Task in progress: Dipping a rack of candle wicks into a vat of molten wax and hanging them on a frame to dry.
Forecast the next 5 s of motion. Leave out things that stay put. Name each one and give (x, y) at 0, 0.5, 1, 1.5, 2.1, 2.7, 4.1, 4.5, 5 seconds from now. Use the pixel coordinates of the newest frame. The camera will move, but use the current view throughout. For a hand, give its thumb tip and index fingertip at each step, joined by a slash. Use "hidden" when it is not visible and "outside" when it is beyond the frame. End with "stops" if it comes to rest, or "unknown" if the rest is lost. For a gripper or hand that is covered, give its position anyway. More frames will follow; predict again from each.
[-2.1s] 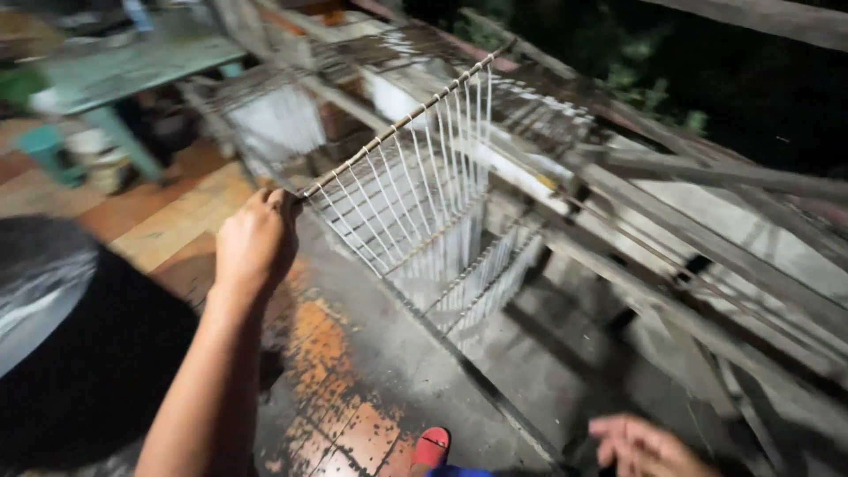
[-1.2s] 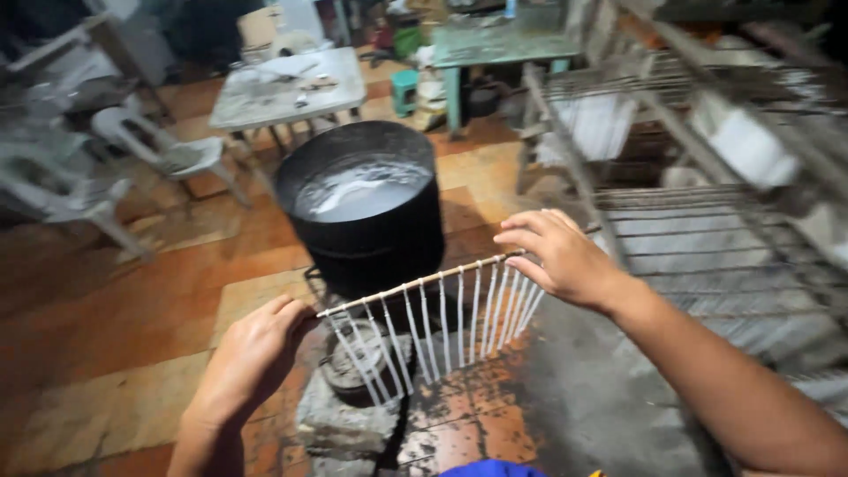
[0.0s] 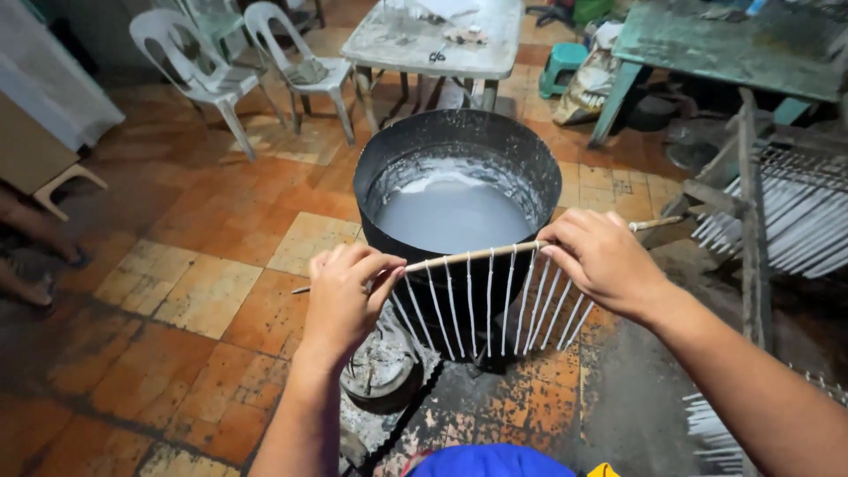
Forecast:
wooden rod with hanging candle wicks: (485, 253) (506, 93) (491, 66) (468, 187) (443, 214) (439, 227) (436, 216) (439, 179) (446, 111)
left hand: (405, 272)/(403, 270) (296, 191)/(286, 178) (365, 242)/(359, 231) (384, 247)/(370, 232) (385, 248)/(366, 231) (383, 241)/(365, 225) (381, 247)/(363, 230) (380, 246)/(364, 229) (390, 216)/(369, 202)
right hand: (542, 250)/(543, 241) (573, 94)/(569, 90) (530, 67)/(530, 62) (500, 184)/(498, 182) (467, 208)/(466, 208) (460, 220)/(459, 219) (457, 208)/(457, 207) (465, 172)/(463, 170) (477, 109)/(474, 106)

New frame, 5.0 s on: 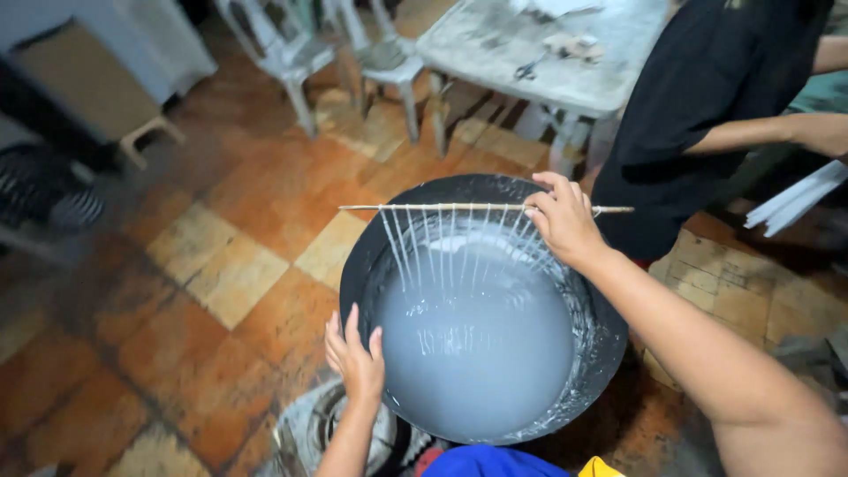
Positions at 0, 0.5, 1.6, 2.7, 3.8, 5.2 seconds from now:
wooden rod with hanging candle wicks: (485, 207) (493, 214) (476, 241) (460, 308) (473, 297) (470, 154)
left hand: (376, 329)/(354, 307) (389, 216)/(388, 206) (413, 245)/(414, 235) (422, 305)/(421, 302) (459, 296)/(455, 295) (418, 158)/(416, 148)
right hand: (529, 215)/(527, 208) (546, 224)/(551, 215) (529, 254)/(538, 246) (598, 382)/(619, 373) (606, 396)/(626, 381) (601, 373)/(633, 362)

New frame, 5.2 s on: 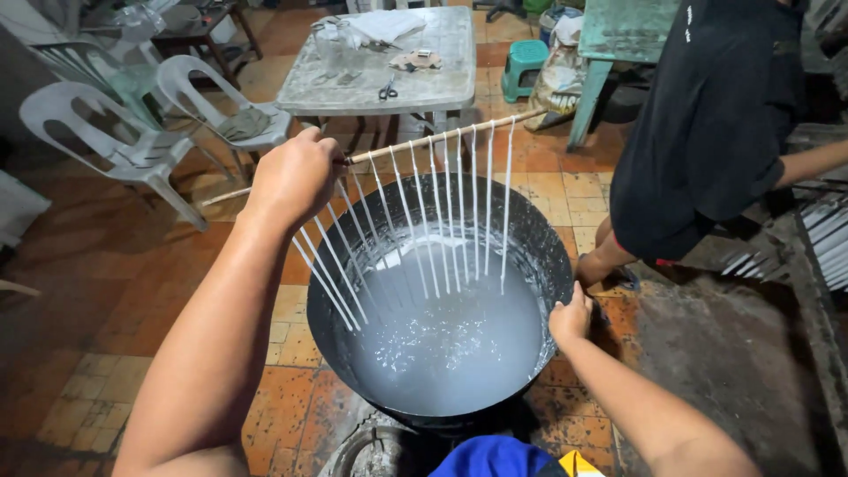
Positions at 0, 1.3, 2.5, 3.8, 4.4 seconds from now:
wooden rod with hanging candle wicks: (378, 152) (387, 149) (397, 194) (799, 389) outside
left hand: (333, 173)/(327, 164) (334, 171)/(331, 167) (348, 209)/(345, 208) (555, 466)/(542, 442) outside
right hand: (560, 303)/(578, 280) (555, 294)/(578, 280) (486, 194)/(485, 178) outside unknown

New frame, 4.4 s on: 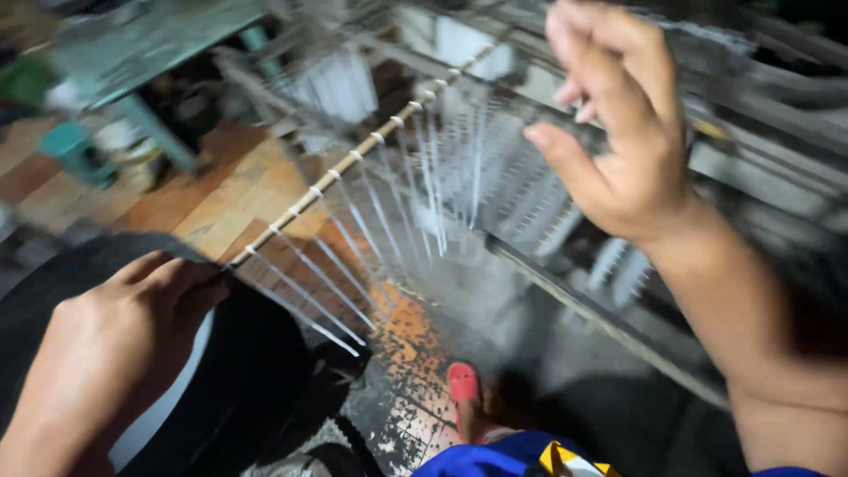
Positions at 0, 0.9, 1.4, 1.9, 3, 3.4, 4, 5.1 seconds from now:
wooden rod with hanging candle wicks: (364, 147) (587, 67) (585, 133) (575, 195) (557, 207) (562, 206) hidden hidden
wooden rod with hanging candle wicks: hidden (621, 230) (621, 230) (621, 230) (621, 230) (612, 230) (639, 112) (239, 394)
left hand: (217, 292)/(209, 282) (525, 171)/(497, 165) (560, 188)/(543, 203) (552, 248)/(543, 252) (560, 267)/(537, 269) (580, 293)/(568, 290) (555, 196)/(545, 202) outside
right hand: (531, 123)/(546, 44) outside outside outside outside outside outside (344, 307)/(318, 278)

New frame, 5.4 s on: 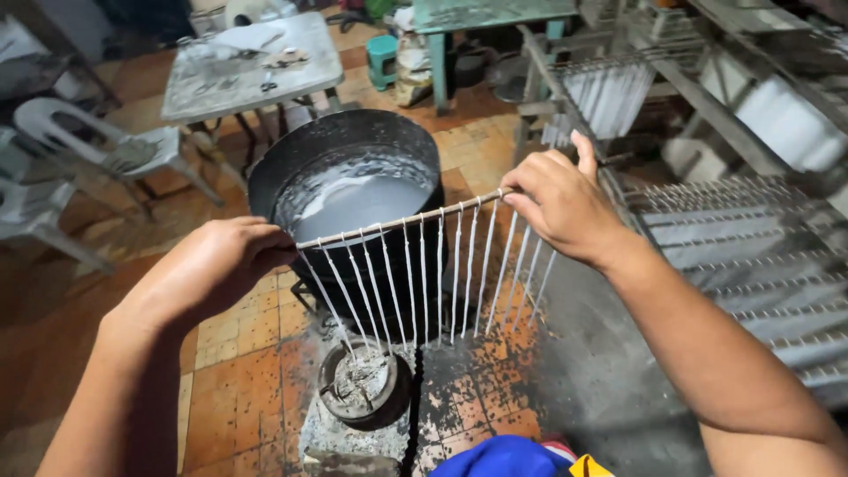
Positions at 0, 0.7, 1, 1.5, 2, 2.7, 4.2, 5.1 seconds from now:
wooden rod with hanging candle wicks: (424, 216) (389, 133) (344, 69) (321, 113) (350, 201) (359, 230) (276, 38) (295, 86)
left hand: (296, 259)/(290, 255) (371, 154)/(363, 153) (321, 99)/(316, 97) (302, 128)/(304, 134) (346, 209)/(343, 211) (357, 235)/(355, 237) (267, 55)/(262, 57) (278, 100)/(278, 106)
right hand: (508, 197)/(510, 192) (436, 125)/(431, 89) (472, 60)/(493, 11) (442, 161)/(459, 154) (442, 181)/(457, 171) (443, 184)/(461, 166) (438, 177)/(458, 165) (439, 184)/(454, 166)

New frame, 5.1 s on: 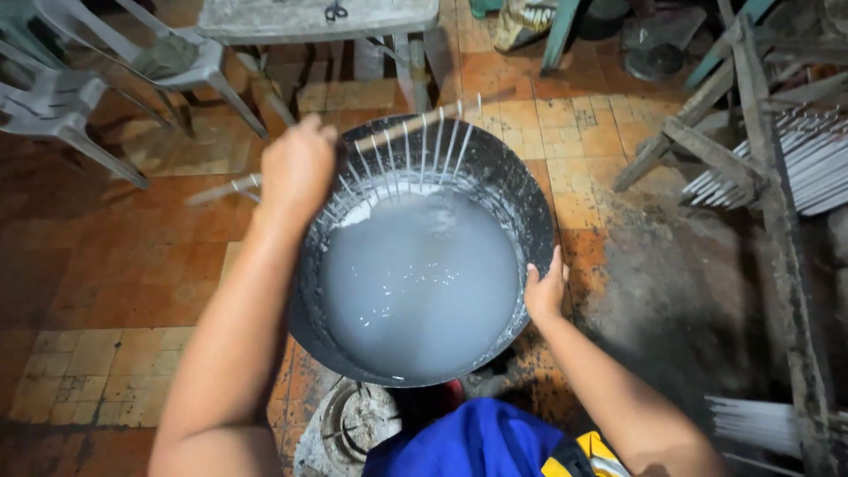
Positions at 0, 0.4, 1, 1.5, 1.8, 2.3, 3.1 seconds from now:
wooden rod with hanging candle wicks: (355, 146) (391, 254) (407, 258) (392, 238) (381, 201) (373, 176) (385, 186)
left hand: (327, 144)/(325, 150) (383, 259)/(381, 259) (406, 261)/(402, 262) (391, 241)/(386, 241) (370, 206)/(364, 204) (351, 184)/(347, 178) (397, 188)/(392, 181)
right hand: (531, 266)/(560, 245) (533, 275)/(561, 249) (545, 284)/(573, 256) (527, 266)/(565, 238) (466, 206)/(465, 189) (420, 173)/(419, 167) (425, 187)/(427, 182)

